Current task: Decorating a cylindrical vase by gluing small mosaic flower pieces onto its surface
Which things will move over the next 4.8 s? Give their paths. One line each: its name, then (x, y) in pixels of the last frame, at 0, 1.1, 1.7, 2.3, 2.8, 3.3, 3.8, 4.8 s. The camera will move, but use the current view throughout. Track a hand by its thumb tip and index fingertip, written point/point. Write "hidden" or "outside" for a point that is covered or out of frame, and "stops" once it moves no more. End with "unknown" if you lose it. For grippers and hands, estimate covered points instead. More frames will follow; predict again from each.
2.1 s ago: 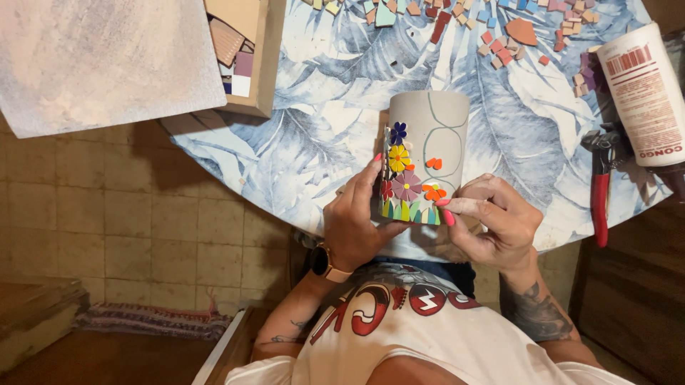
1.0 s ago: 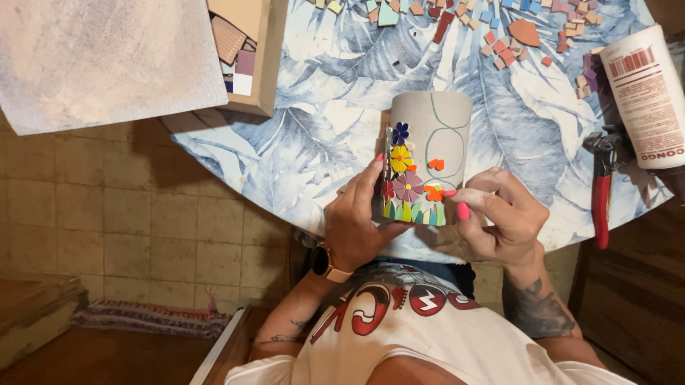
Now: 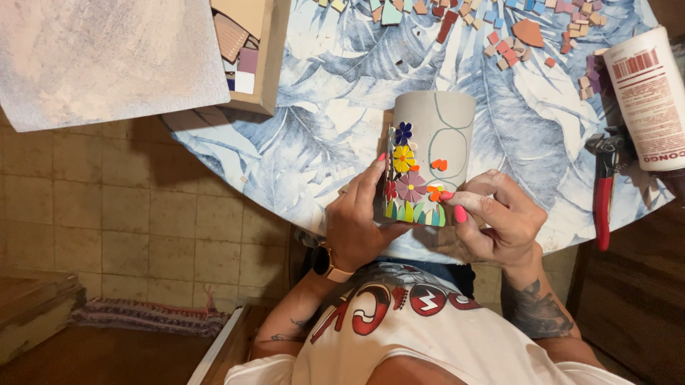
white glue bottle: (651, 103) (651, 103) (651, 103) outside (602, 155) (557, 168) (566, 157) (579, 165)
left hand: (422, 218)/(384, 158) (422, 217)/(384, 158) (421, 222)/(381, 159) (429, 232)/(381, 165) (424, 228)/(380, 165) (417, 224)/(378, 165) stops
right hand: (459, 207)/(450, 200) (463, 206)/(456, 199) (494, 194)/(481, 194) (664, 119)/outside (575, 181)/outside (518, 211)/(571, 117) (516, 196)/(566, 122) (524, 210)/(558, 153)

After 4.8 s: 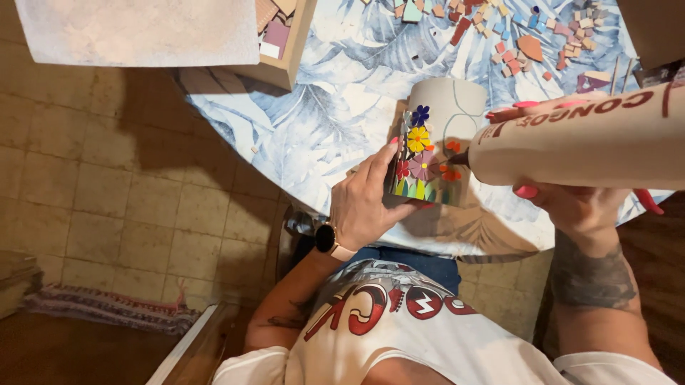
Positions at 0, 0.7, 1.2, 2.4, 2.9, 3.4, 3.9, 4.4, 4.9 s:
white glue bottle: (582, 141) (610, 156) (614, 162) (599, 145) (643, 90) (662, 123) (651, 103) stops
left hand: (424, 203)/(393, 142) (428, 206)/(396, 141) (430, 205)/(397, 142) (424, 202)/(395, 140) (438, 206)/(402, 138) (431, 205)/(400, 142) stops
right hand: (525, 191)/(559, 139) (623, 195)/(583, 119) (607, 206)/(561, 128) (528, 193)/(532, 115) outside/(629, 75) (636, 158)/(669, 152) (494, 152)/(487, 135) (478, 157)/(472, 147) (480, 151)/(467, 148)

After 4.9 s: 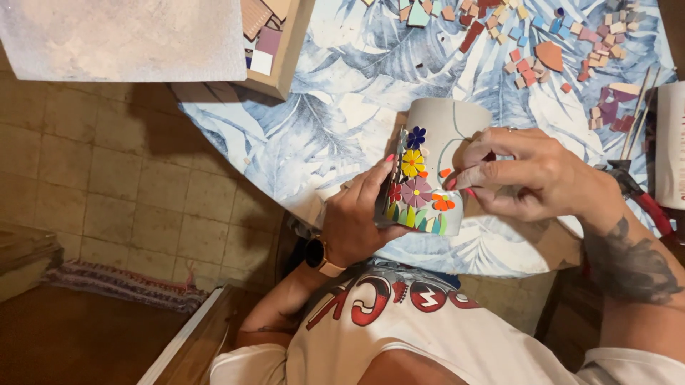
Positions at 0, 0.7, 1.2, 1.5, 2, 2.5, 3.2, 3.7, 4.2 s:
right hand: (472, 186)/(459, 182) (470, 197)/(464, 186) (469, 199)/(464, 187) (463, 200)/(461, 184) (456, 197)/(446, 183) (458, 195)/(447, 183) (457, 195)/(449, 185) (464, 197)/(456, 193) (466, 182)/(455, 166)

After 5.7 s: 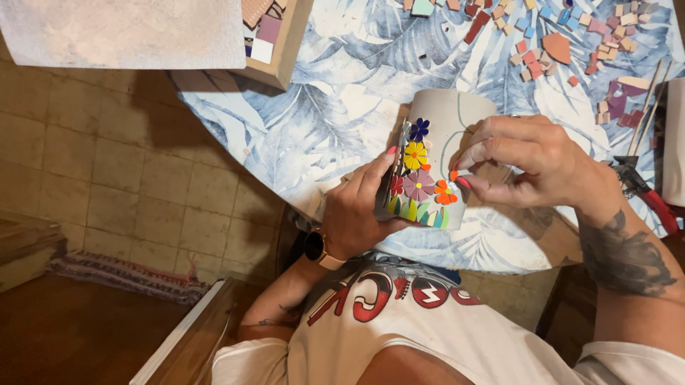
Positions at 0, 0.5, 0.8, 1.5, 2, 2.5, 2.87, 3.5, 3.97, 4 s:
orange mosaic petal: (426, 167) (426, 167) (426, 167) (426, 167) (426, 167) (426, 167) (426, 167) (427, 167) (463, 166) (468, 168)
right hand: (465, 182)/(463, 167) (463, 188)/(461, 174) (462, 189)/(461, 175) (469, 182)/(458, 170) (466, 180)/(449, 174) (466, 179)/(451, 175) (473, 170)/(460, 160) (440, 175)/(434, 153) (477, 172)/(475, 163) (482, 175)/(478, 166)

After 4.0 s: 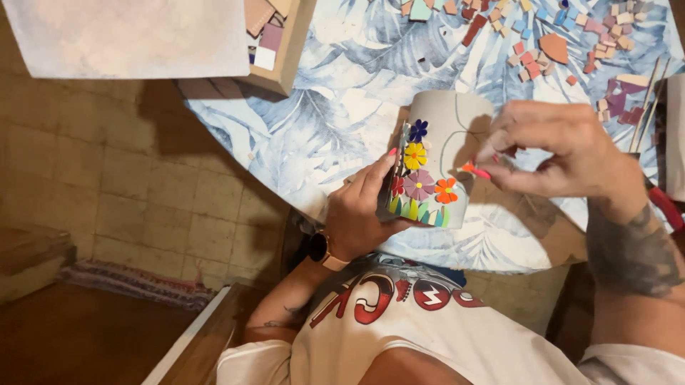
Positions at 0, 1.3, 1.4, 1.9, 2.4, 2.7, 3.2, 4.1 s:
orange mosaic petal: (468, 167) (458, 186) stops
right hand: (480, 173)/(477, 163) (470, 187)/(470, 179) (469, 187)/(471, 180) (470, 187)/(467, 179) (468, 187)/(468, 178) (467, 187)/(467, 178) (467, 186)/(465, 177) (472, 198)/(465, 190)

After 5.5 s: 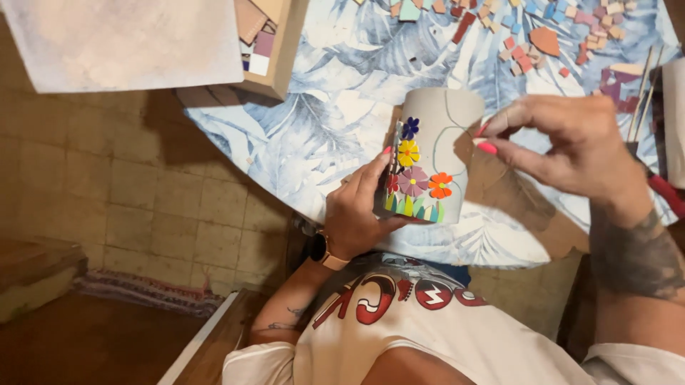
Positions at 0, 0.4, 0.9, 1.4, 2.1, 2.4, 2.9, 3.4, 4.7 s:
orange mosaic petal: (476, 141) (472, 171) (474, 176) (458, 184) (454, 182) (451, 183) stops
left hand: (420, 224)/(384, 154) (420, 214)/(387, 151) stops
right hand: (485, 150)/(485, 138) (478, 174)/(486, 178) (475, 182)/(488, 178) (460, 192)/(470, 190) (455, 186)/(468, 180) (455, 188)/(466, 184) (454, 189)/(466, 183) (452, 186)/(463, 182) (462, 191)/(460, 189)

